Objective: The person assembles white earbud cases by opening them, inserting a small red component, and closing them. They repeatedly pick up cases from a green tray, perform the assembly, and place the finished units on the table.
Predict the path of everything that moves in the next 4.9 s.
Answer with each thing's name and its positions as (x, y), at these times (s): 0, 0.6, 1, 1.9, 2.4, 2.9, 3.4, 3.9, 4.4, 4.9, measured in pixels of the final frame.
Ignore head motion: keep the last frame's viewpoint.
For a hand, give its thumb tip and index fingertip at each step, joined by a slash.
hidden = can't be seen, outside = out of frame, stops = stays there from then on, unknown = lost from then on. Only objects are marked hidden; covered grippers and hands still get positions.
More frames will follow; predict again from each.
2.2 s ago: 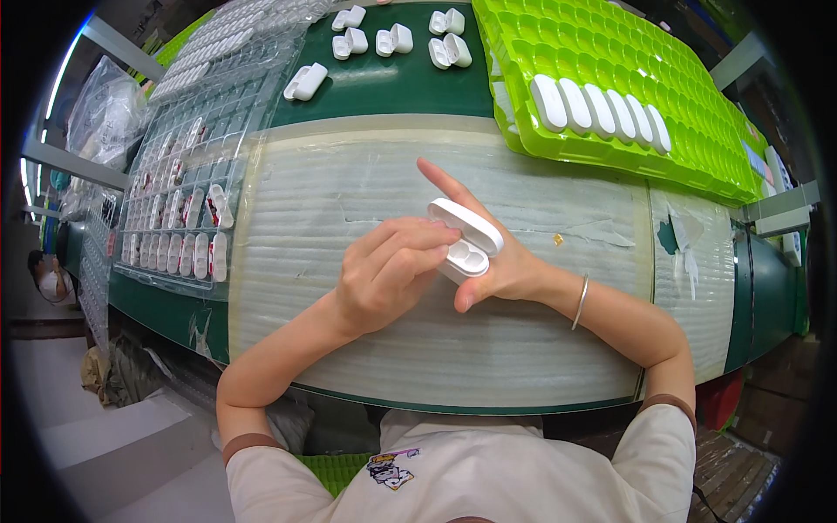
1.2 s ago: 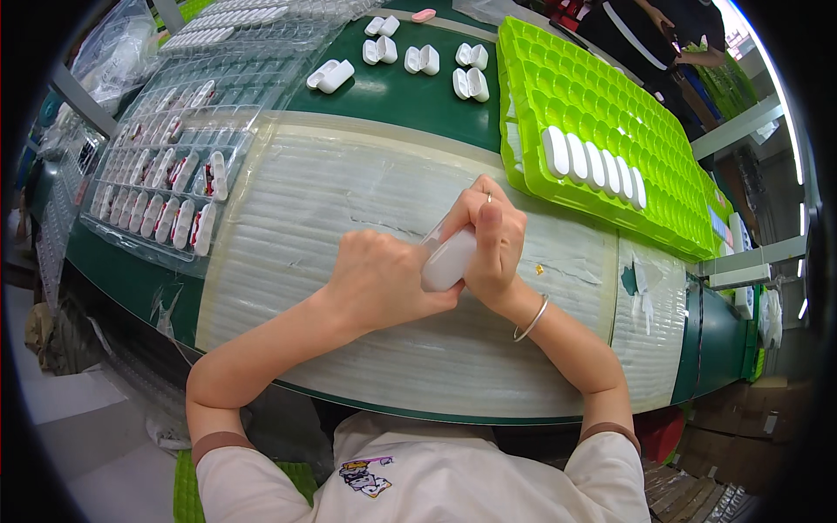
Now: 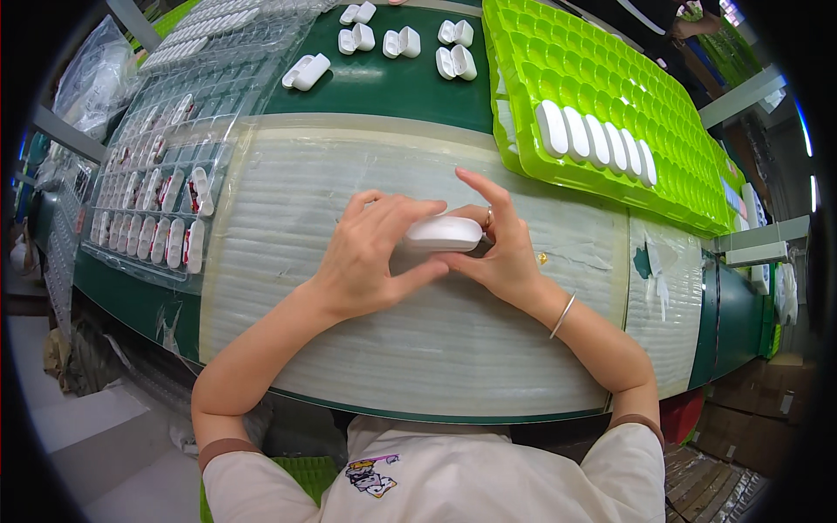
left hand: (430, 247)/(434, 210) (420, 234)/(426, 209) (415, 232)/(429, 218) (405, 207)/(424, 202) (432, 269)/(440, 217) (408, 217)/(428, 211) (417, 227)/(428, 219) (405, 210)/(426, 213) (416, 230)/(428, 214) (402, 206)/(423, 219)
right hand: (431, 264)/(459, 172) (433, 271)/(460, 173) (433, 276)/(462, 184) (435, 273)/(463, 179) (439, 251)/(453, 178) (432, 257)/(445, 182) (430, 257)/(444, 183) (431, 258)/(443, 184) (435, 255)/(443, 186) (443, 258)/(440, 193)

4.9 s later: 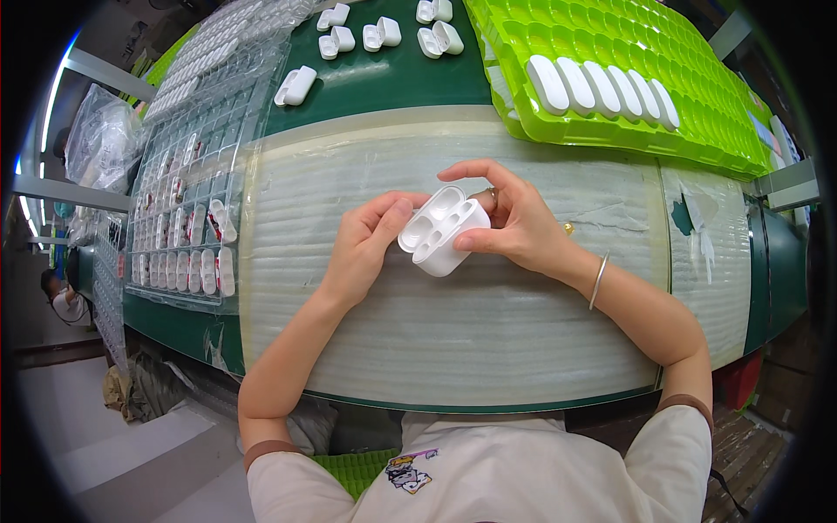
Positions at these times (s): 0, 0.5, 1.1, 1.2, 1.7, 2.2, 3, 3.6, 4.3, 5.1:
white earbud case: (443, 231) (440, 252) (447, 242) (446, 238) (443, 233) (446, 233) (444, 230) (442, 285) (433, 273) (441, 236)
left hand: (405, 200)/(433, 207) (434, 221)/(436, 215) (425, 224)/(438, 216) (416, 226)/(437, 210) (387, 188)/(413, 196) (426, 222)/(429, 221) (391, 217)/(423, 199) (398, 208)/(425, 213) (389, 221)/(427, 238) (414, 222)/(428, 200)
right hand: (453, 246)/(443, 179) (442, 278)/(434, 205) (441, 269)/(437, 207) (441, 261)/(440, 201) (452, 249)/(442, 190) (447, 249)/(445, 189) (450, 249)/(452, 187) (457, 319)/(443, 229) (448, 310)/(445, 231) (446, 262)/(455, 182)

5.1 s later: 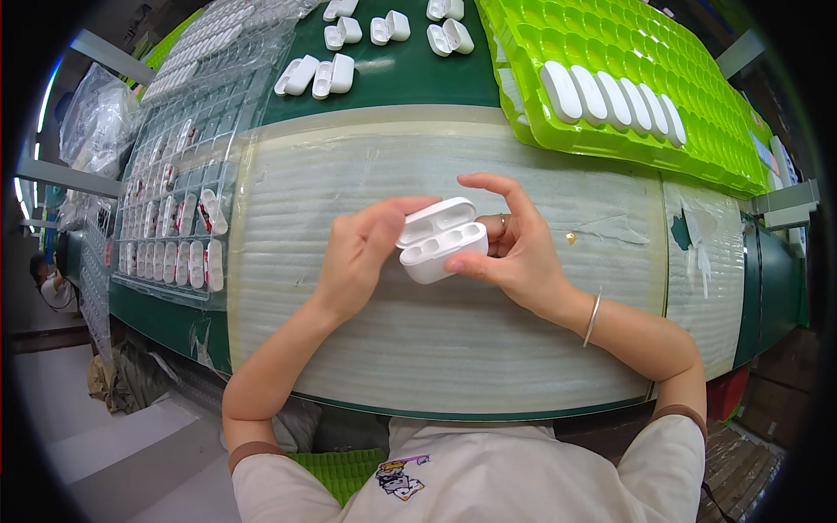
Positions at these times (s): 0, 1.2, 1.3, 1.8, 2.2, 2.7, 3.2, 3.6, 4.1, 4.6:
white earbud case: (442, 241) (433, 236) (445, 229) (429, 223) (434, 219) (442, 219) (448, 219) (448, 220) (447, 224) (442, 227)
left hand: (416, 224)/(430, 202) (388, 177)/(406, 174) (386, 163)/(406, 159) unknown
right hand: (446, 267)/(459, 184) (451, 247)/(446, 213) (457, 239)/(452, 209) (438, 234)/(431, 211) (442, 234)/(438, 207) (444, 228)/(447, 183) (448, 228)/(453, 181) (447, 230)/(453, 183) (445, 239)/(452, 186) (442, 243)/(450, 185)

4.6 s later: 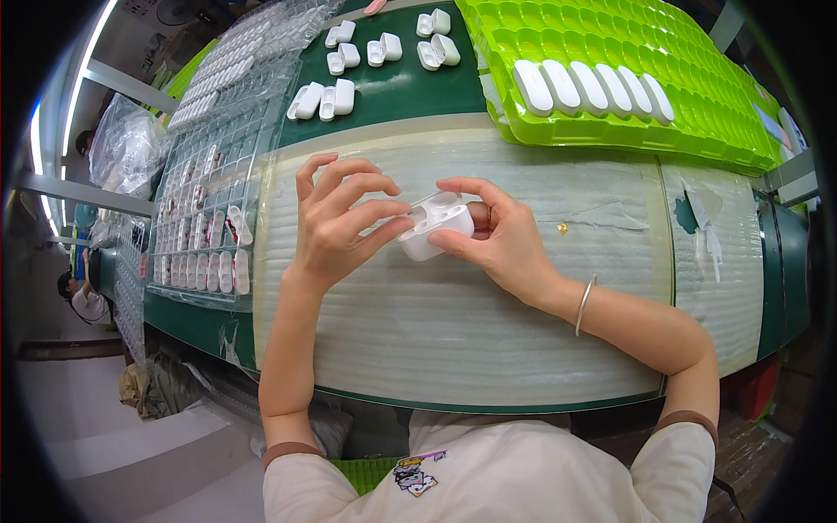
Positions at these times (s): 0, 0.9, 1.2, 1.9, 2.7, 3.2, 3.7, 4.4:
white earbud case: (434, 226) (430, 245) (428, 247) (436, 232) (430, 233) (431, 219) (431, 214) (431, 234)
left hand: (410, 218)/(399, 214) (421, 223)/(418, 214) (415, 218)/(413, 217) (427, 245)/(429, 238) (423, 242)/(419, 231) (394, 244)/(394, 225) (349, 168)/(355, 172) (376, 196)/(381, 192)
right hand: (433, 240)/(441, 188) (430, 259)/(428, 202) (428, 263)/(427, 203) (430, 258)/(431, 200) (426, 258)/(432, 200) (433, 250)/(445, 186) (433, 245)/(455, 170) (434, 248)/(451, 176)

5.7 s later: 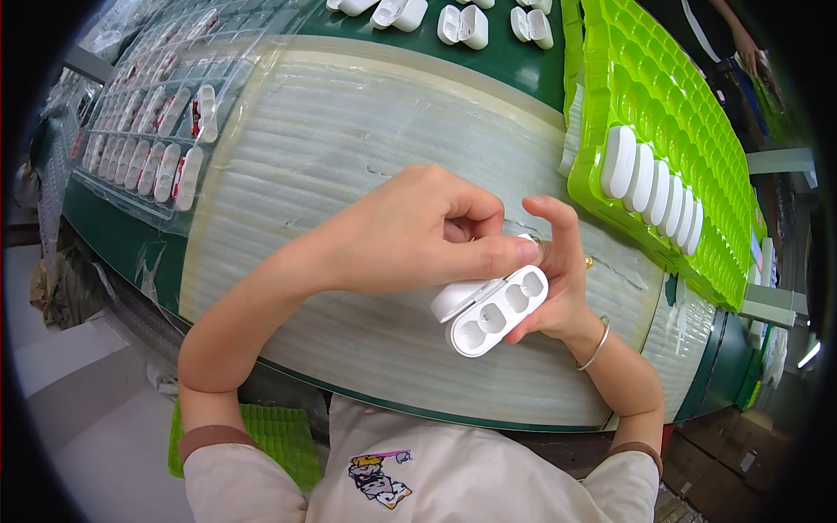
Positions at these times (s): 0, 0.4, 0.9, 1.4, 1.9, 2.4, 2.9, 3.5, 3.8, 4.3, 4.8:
white earbud case: (490, 305) (507, 312) (510, 321) (463, 294) (506, 227) (509, 229) (524, 231) (533, 229) stops
left hand: (512, 255)/(460, 263) (509, 255)/(452, 263) (517, 264)/(456, 271) (478, 251)/(455, 244) (492, 224)/(479, 213) (473, 236)/(467, 228) (491, 232)/(481, 230) (490, 242)/(477, 232) (487, 244)/(473, 239) (480, 238)/(468, 235) (484, 239)/(476, 239)
right hand: (498, 347)/(515, 190) (511, 345)/(525, 186) (511, 351)/(514, 191) (478, 324)/(509, 205) (479, 243)/(501, 208) (491, 242)/(507, 223) (503, 233)/(515, 223) (498, 251)/(503, 223) (504, 253)/(503, 225) (499, 243)/(507, 215) (504, 252)/(511, 230)

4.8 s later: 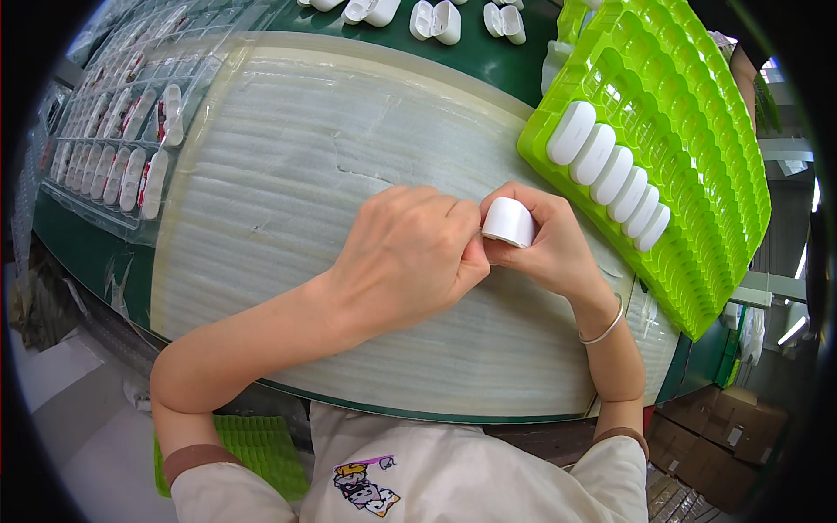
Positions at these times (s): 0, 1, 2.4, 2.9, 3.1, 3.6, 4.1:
white earbud case: (507, 224) (481, 214) (468, 184) (448, 210) (448, 210) (448, 210) (450, 222)
left hand: (459, 236)/(450, 236) (454, 160)/(425, 195) (445, 184)/(437, 172) (357, 64)/(364, 59) unknown
right hand: (479, 248)/(485, 226) (510, 205)/(458, 190) (477, 190)/(482, 176) (476, 195)/(483, 193) (492, 192)/(497, 187) (476, 194)/(481, 192) (461, 215)/(470, 184)

